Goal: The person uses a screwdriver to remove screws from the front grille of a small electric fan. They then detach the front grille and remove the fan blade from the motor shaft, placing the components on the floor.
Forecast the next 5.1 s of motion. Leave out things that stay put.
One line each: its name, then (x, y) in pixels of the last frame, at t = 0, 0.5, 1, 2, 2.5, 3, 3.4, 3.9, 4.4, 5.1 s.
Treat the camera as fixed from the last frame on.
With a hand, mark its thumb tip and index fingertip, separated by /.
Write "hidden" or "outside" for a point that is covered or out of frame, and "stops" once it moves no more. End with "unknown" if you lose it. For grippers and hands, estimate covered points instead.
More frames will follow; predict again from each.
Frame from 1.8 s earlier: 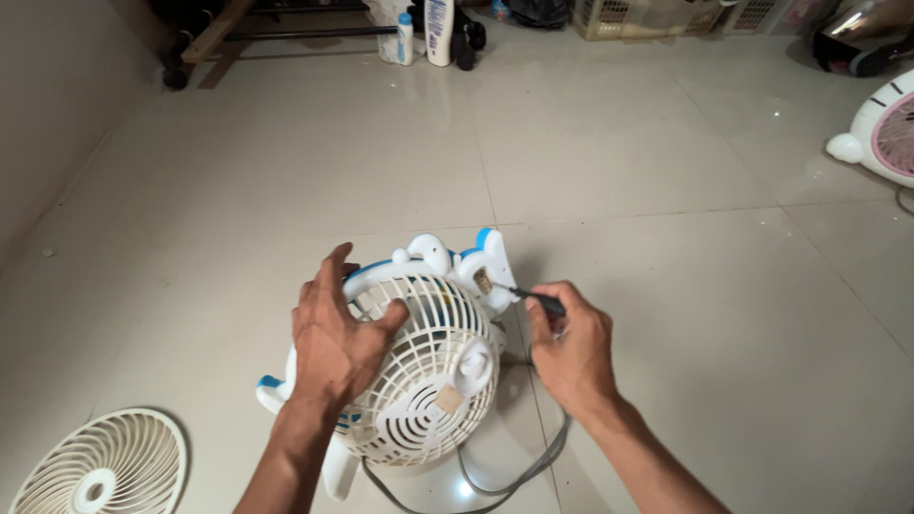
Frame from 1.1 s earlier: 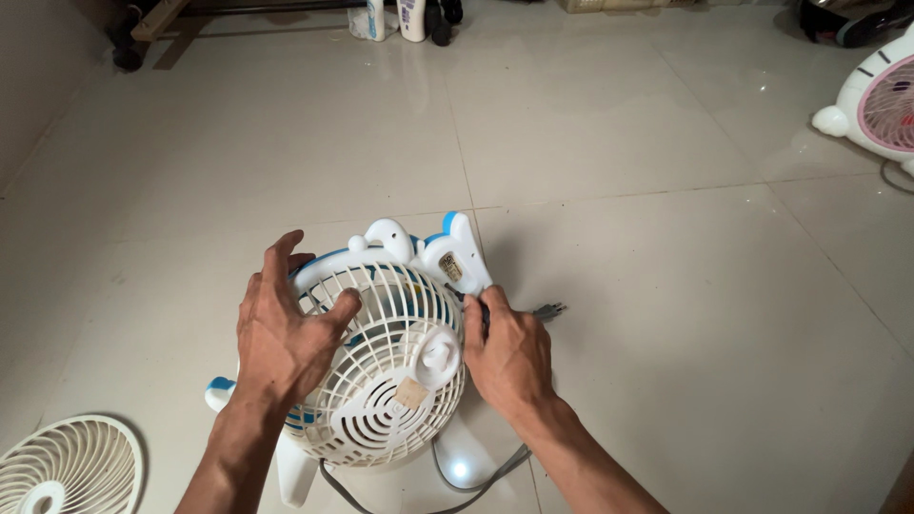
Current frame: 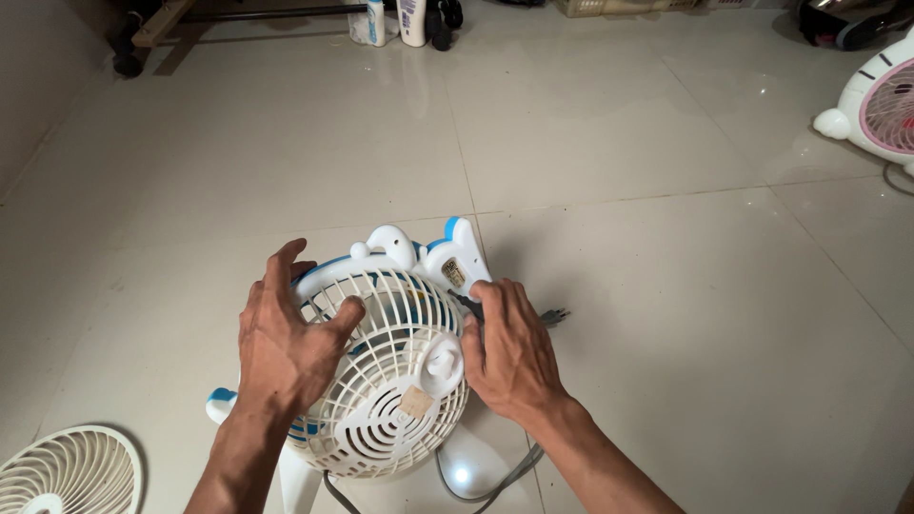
white fan body with blade and cord: (380, 371) (383, 370) (384, 374) (380, 377) (381, 378) (381, 378) (381, 377) (380, 375) (388, 371) (405, 315)
blue duck-shaped front grille: (340, 260) (340, 261) (340, 263) (337, 265) (338, 265) (340, 266) (338, 265) (339, 263) (345, 264) (372, 262)
black screwdriver: (470, 304) (482, 284) (421, 250) (416, 251) (406, 252) (418, 251) (419, 256) (417, 252) (451, 248) (454, 231)
left hand: (355, 313)/(298, 244) (359, 314)/(301, 244) (364, 312)/(302, 245) (361, 317)/(304, 243) (363, 316)/(305, 247) (362, 315)/(306, 250) (359, 313)/(304, 251) (361, 314)/(304, 250) (365, 315)/(318, 264) (404, 327)/(359, 266)
right hand: (473, 319)/(476, 295) (494, 279)/(493, 281) (430, 255)/(434, 242) (424, 262)/(434, 260) (421, 265)/(416, 258) (427, 257)/(434, 251) (423, 265)/(421, 234) (432, 255)/(431, 250) (475, 256)/(468, 247) (470, 241)/(457, 232)

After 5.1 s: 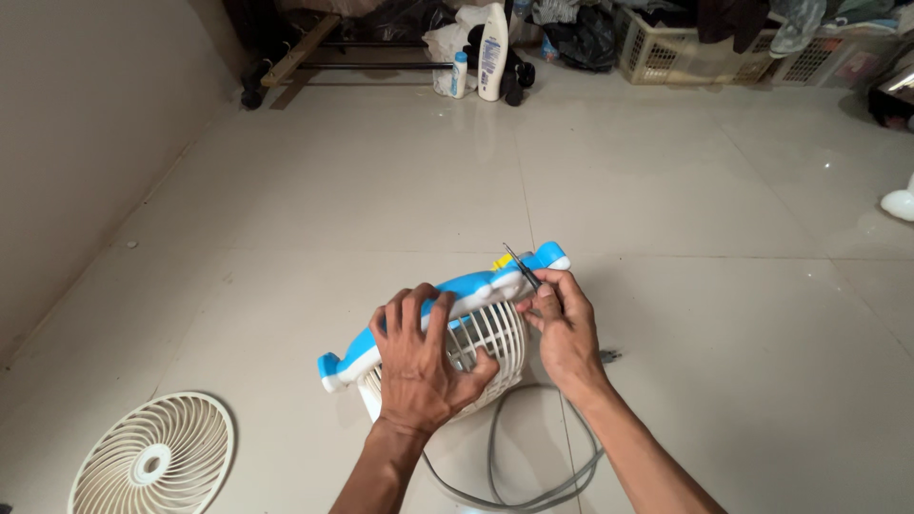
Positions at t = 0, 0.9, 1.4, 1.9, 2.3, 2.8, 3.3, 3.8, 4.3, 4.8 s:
white fan body with blade and cord: (474, 343) (482, 347) (472, 362) (452, 322) (452, 324) (451, 334) stops
blue duck-shaped front grille: (450, 291) (458, 301) (447, 306) (449, 310) (450, 312) stops
black screwdriver: (527, 273) (556, 281) (556, 303) (550, 330) (563, 329) (523, 324) (414, 393) (386, 485) (385, 492) (373, 476)
left hand: (481, 352)/(451, 294) (489, 343)/(461, 293) (479, 374)/(458, 320) (474, 397)/(466, 360) (487, 411)/(467, 363) (433, 335)/(435, 332) (350, 393)/(358, 406) (326, 498)/(332, 496) (325, 507)/(331, 504) (328, 485)/(322, 462)
right hand: (541, 283)/(529, 274) (573, 293)/(559, 286) (567, 310)/(552, 302) (566, 343)/(551, 335) (574, 344)/(567, 336) (541, 333)/(533, 327) (437, 402)/(419, 382) (403, 493)/(401, 473) (400, 504)/(400, 487) (422, 482)/(429, 457)

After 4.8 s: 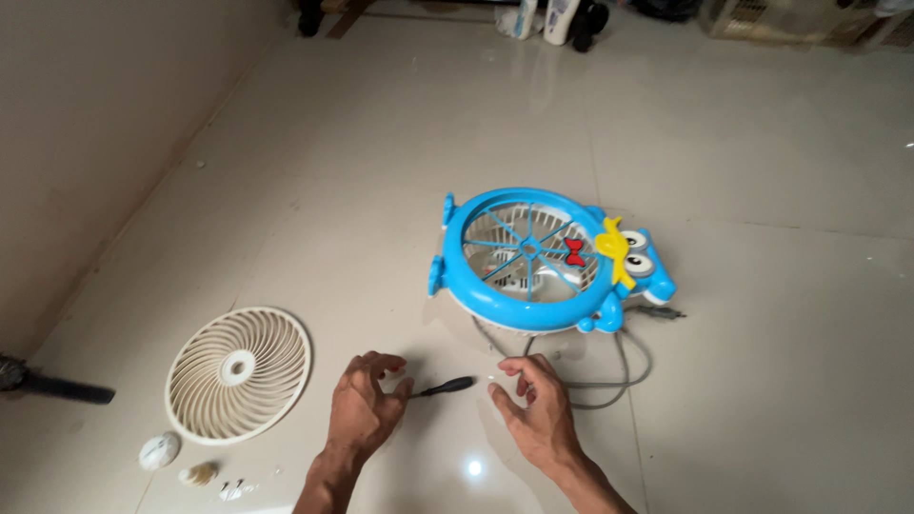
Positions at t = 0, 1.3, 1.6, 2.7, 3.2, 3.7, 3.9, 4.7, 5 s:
blue duck-shaped front grille: (530, 248) (536, 235) (535, 224) (543, 244) (543, 242) (546, 243) (548, 243) (549, 231) (554, 221)
left hand: (408, 384)/(400, 365) (475, 297)/(447, 264) (479, 299)/(452, 271) (461, 280)/(446, 261) (468, 281)/(453, 260) (466, 282)/(455, 260) (469, 280)/(457, 258) (467, 275)/(450, 251) (471, 276)/(455, 251)
right hand: (493, 392)/(501, 371) (644, 227)/(657, 223) (639, 200)/(670, 187) (643, 261)/(650, 272) (655, 269)/(679, 268) (617, 304)/(626, 311) (618, 302)/(628, 307) (625, 295)/(640, 289) (641, 279)/(644, 272)

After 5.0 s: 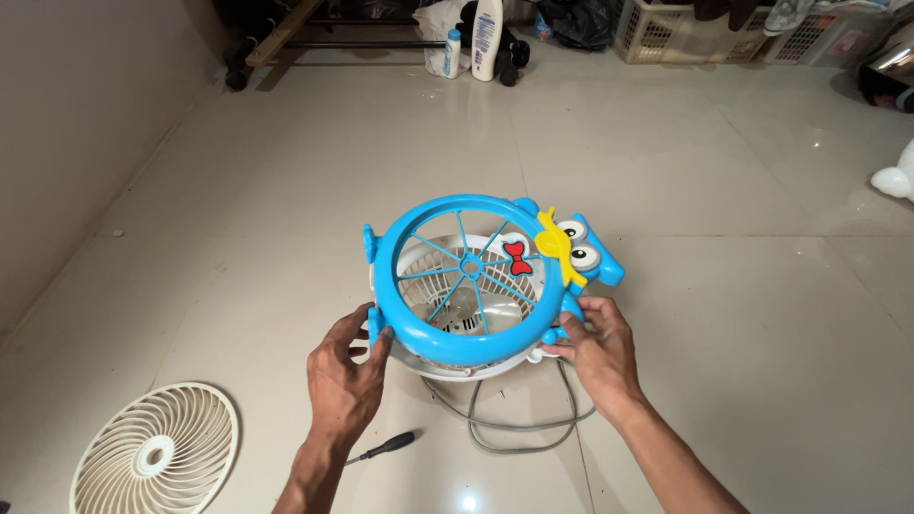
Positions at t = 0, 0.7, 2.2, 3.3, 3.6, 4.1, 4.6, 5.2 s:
blue duck-shaped front grille: (471, 266) (471, 237) (152, 246) (233, 290) (240, 288) (240, 289) (237, 303) (237, 303)
left hand: (391, 333)/(374, 308) (330, 295)/(287, 255) outside (160, 366)/(128, 368) (173, 361)/(144, 361) (180, 362)/(154, 359) (152, 338)/(128, 320) (265, 292)/(254, 267)
right hand: (565, 312)/(570, 304) (610, 237)/(601, 222) (233, 271)/(271, 218) (289, 305)/(303, 275) (288, 309)/(302, 280) (285, 332)/(295, 291) (268, 311)/(289, 261) (447, 248)/(459, 221)

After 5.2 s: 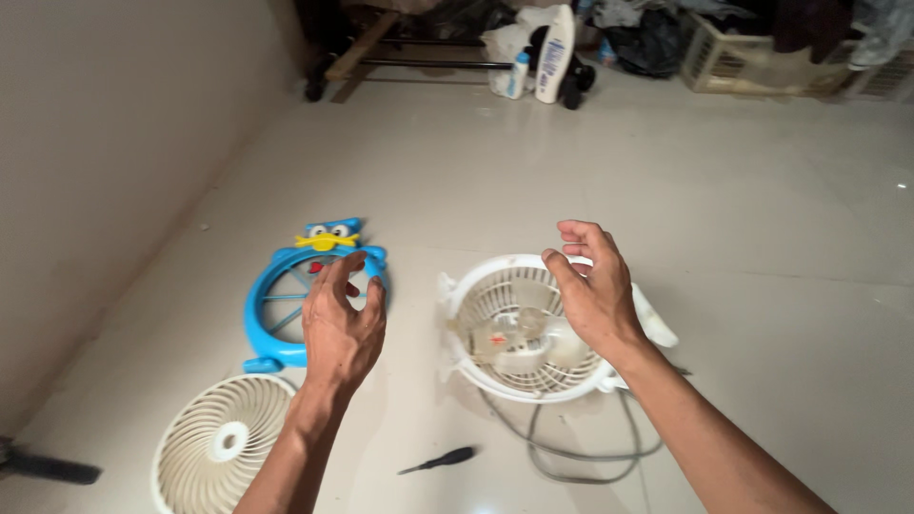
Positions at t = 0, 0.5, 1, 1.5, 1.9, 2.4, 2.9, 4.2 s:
left hand: (376, 283)/(365, 260) (447, 326)/(426, 300) (451, 356)/(452, 357) (451, 355)/(454, 356) (449, 340)/(460, 355) (428, 353)/(447, 384) (424, 339)/(441, 362) (449, 278)/(447, 289)
right hand: (550, 256)/(561, 230) (646, 317)/(662, 300) (636, 338)/(657, 314) (630, 304)/(654, 295) (622, 310)/(645, 298) (620, 307)/(642, 297) (650, 291)/(630, 295) (652, 306)/(631, 295)

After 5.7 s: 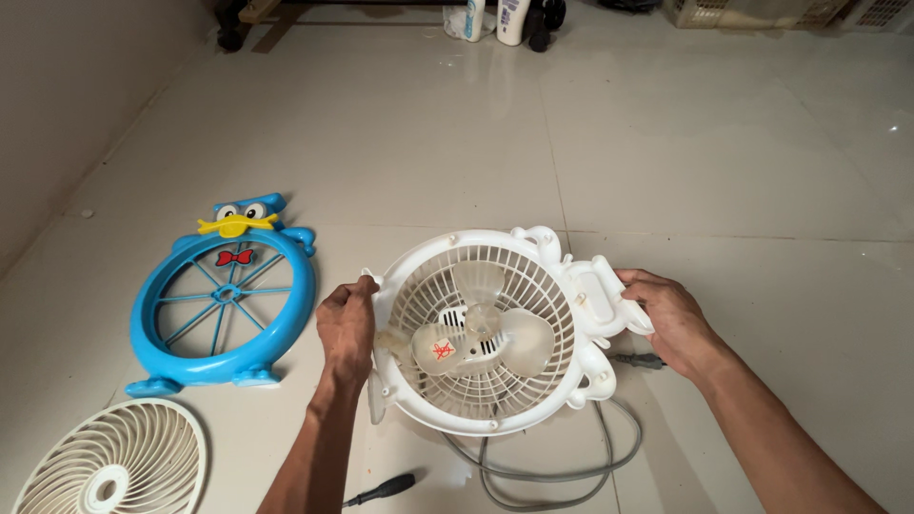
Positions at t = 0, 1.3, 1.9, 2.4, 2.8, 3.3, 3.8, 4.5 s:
white fan body with blade and cord: (481, 331) (478, 314) (530, 226) (680, 241) (707, 283) (721, 300) stops
left hand: (368, 280)/(376, 289) (294, 358)/(291, 348) (269, 390)/(288, 387) (314, 382)/(330, 384) (345, 368)/(353, 378) (374, 365)/(377, 358) (382, 357)/(387, 340) (374, 409)/(384, 400)
right hand: (626, 292)/(600, 279) (559, 355)/(552, 342) (626, 272)/(614, 267) (761, 305)/(756, 305) (785, 351)/(781, 350) (798, 368)/(792, 373) (785, 329)/(843, 304) (447, 427)/(439, 417)

